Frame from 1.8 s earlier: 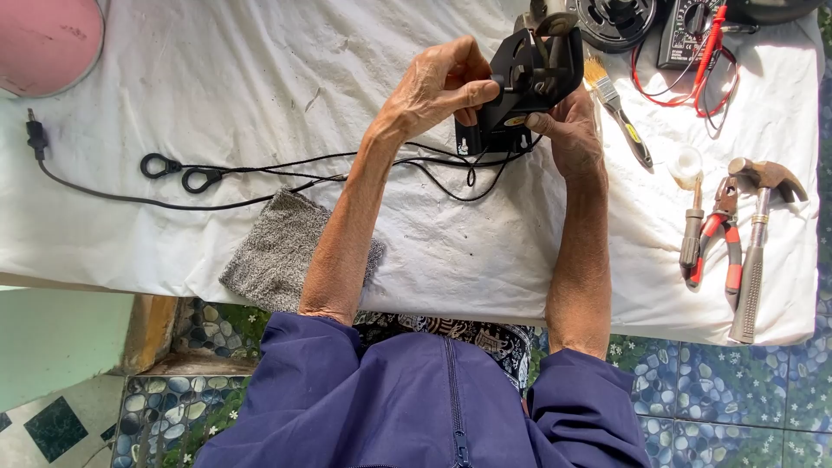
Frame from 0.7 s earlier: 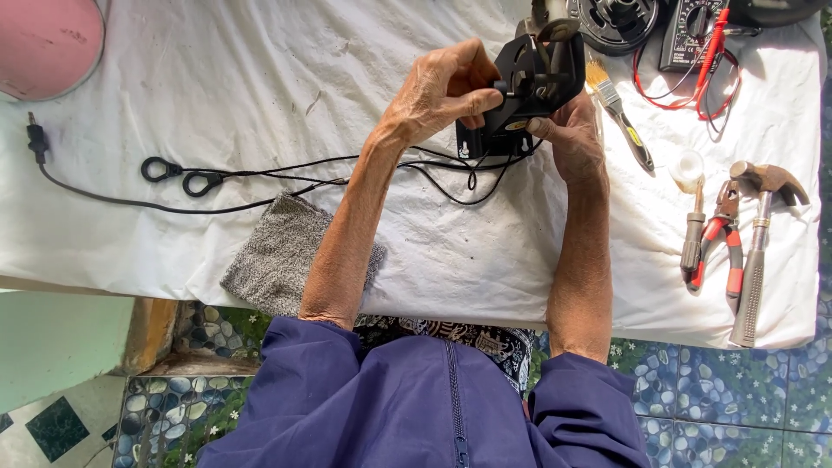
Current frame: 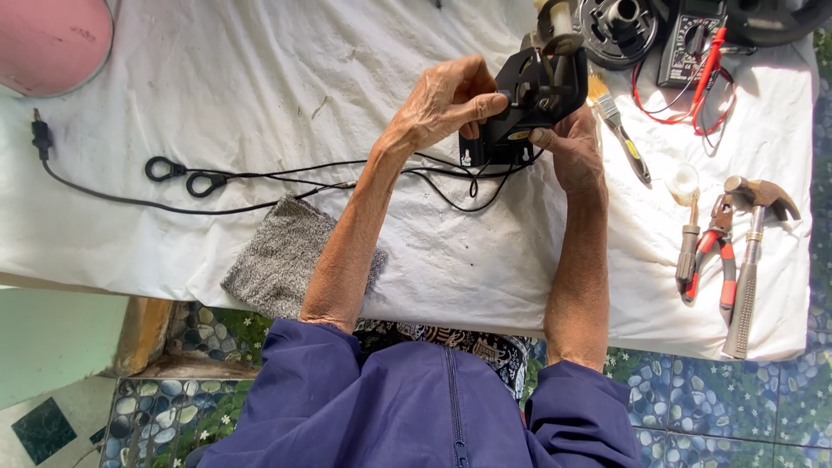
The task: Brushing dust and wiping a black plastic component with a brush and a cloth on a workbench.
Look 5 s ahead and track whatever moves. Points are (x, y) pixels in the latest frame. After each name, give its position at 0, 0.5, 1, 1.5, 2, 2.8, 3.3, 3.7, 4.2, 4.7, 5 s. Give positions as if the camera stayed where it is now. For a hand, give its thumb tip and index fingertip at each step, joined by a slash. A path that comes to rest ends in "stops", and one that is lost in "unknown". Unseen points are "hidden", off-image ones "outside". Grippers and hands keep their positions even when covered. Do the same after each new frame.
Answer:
left hand: (502, 107)/(488, 98) (506, 123)/(491, 100) (506, 123)/(500, 93) (501, 107)/(490, 94) (507, 120)/(496, 95) (500, 137)/(495, 103) (510, 123)/(497, 95) (505, 116)/(495, 100) (504, 121)/(490, 106) (505, 134)/(499, 102) (504, 124)/(491, 105)

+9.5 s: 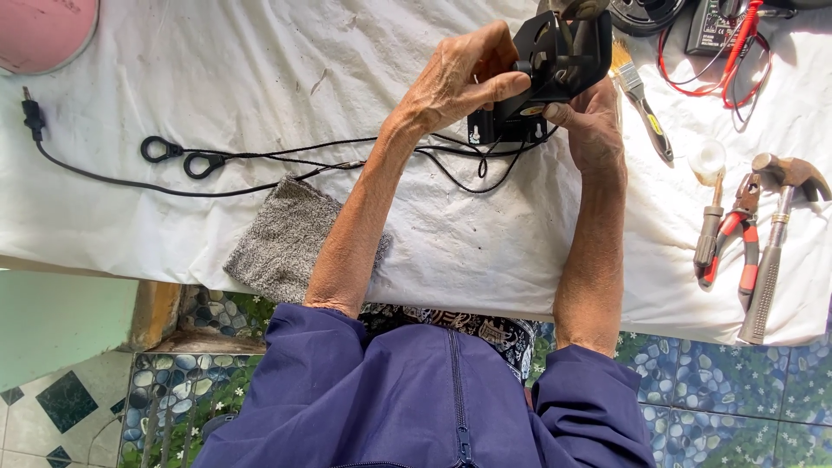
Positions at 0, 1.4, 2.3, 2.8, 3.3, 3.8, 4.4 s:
left hand: (529, 87)/(513, 69) (524, 104)/(518, 64) (520, 93)/(510, 63) (528, 86)/(513, 72) (528, 101)/(518, 63) (531, 102)/(523, 58) (534, 83)/(521, 69)

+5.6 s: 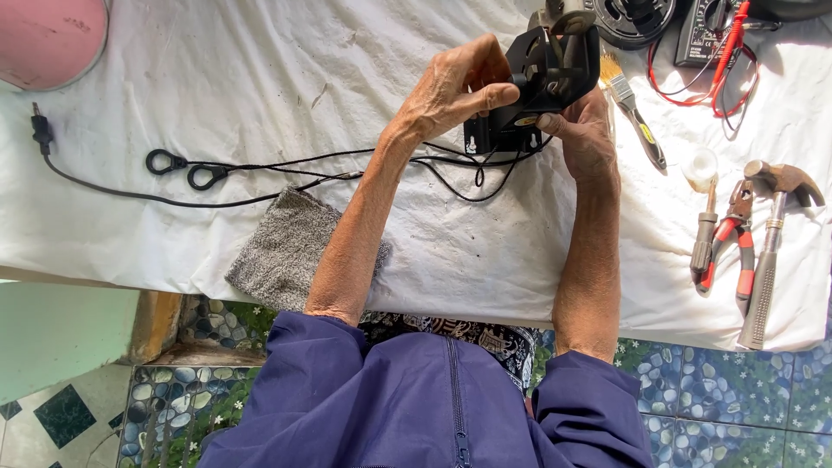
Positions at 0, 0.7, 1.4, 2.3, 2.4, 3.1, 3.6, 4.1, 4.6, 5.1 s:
left hand: (518, 98)/(504, 81) (522, 109)/(509, 75) (519, 108)/(507, 81) (513, 107)/(505, 80) (509, 96)/(497, 82) (520, 114)/(510, 76) (522, 112)/(511, 79) (522, 108)/(509, 79) (528, 115)/(509, 82) (520, 110)/(509, 82)
right hand: (536, 123)/(549, 79) (535, 122)/(549, 82) (534, 124)/(548, 80) (532, 126)/(545, 87) (533, 124)/(545, 86) (533, 125)/(546, 85) (534, 127)/(548, 88) (535, 125)/(548, 87) (531, 128)/(556, 52) (535, 130)/(562, 51)

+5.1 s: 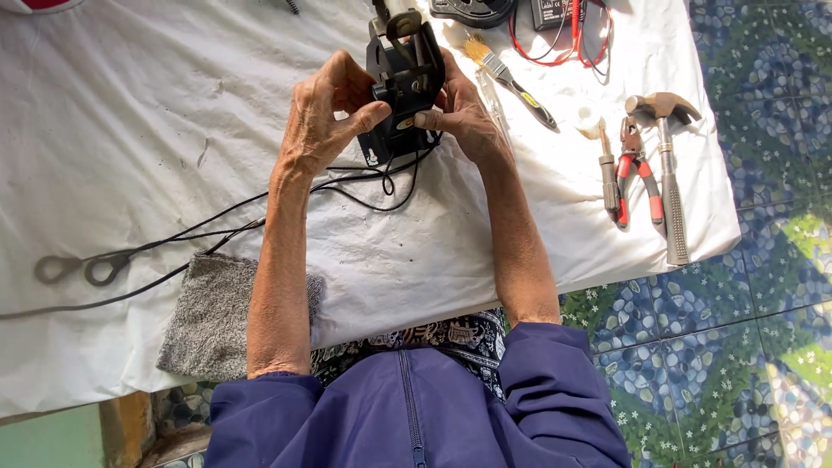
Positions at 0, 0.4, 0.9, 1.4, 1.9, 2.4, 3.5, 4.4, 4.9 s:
left hand: (390, 114)/(370, 91) (389, 116)/(369, 91) (384, 112)/(368, 99) (392, 121)/(371, 100) (394, 120)/(374, 95) (391, 118)/(371, 93) (397, 122)/(379, 91) (395, 123)/(377, 86) (410, 146)/(369, 49)
right hand: (411, 128)/(414, 49) (412, 127)/(417, 47) (410, 128)/(416, 48) (413, 130)/(417, 49) (414, 128)/(418, 52) (412, 127)/(414, 52) (413, 126)/(411, 60) (419, 119)/(412, 67) (474, 67)/(446, 37)

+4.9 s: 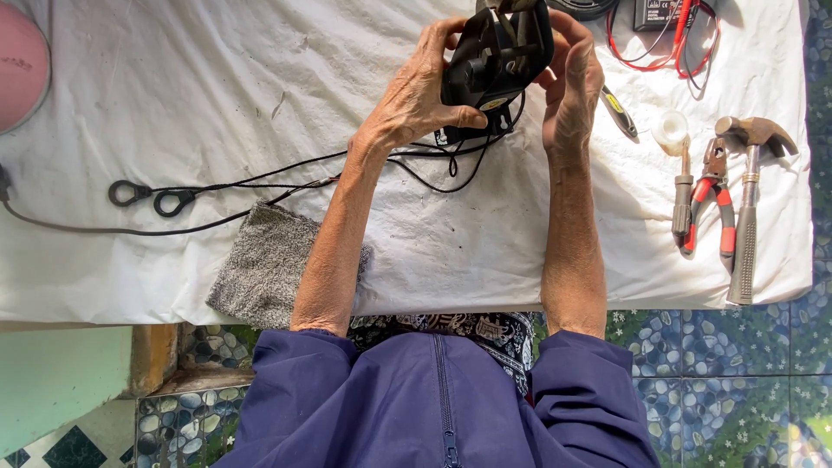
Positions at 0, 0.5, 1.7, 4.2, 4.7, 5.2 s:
black plastic fan base with cords: (494, 68) (493, 70) (426, 52) hidden (428, 65) (416, 54)
grey cloth: (285, 266) (285, 266) hidden (353, 252) (493, 182) (450, 78)
left hand: (488, 132)/(470, 23) (492, 109)/(479, 35) (391, 51)/(393, 22) unknown
right hand: (580, 57)/(553, 21) (542, 53)/(542, 40) (524, 58)/(523, 46) (366, 291)/(360, 263) (540, 183)/(553, 156) (469, 70)/(459, 29)

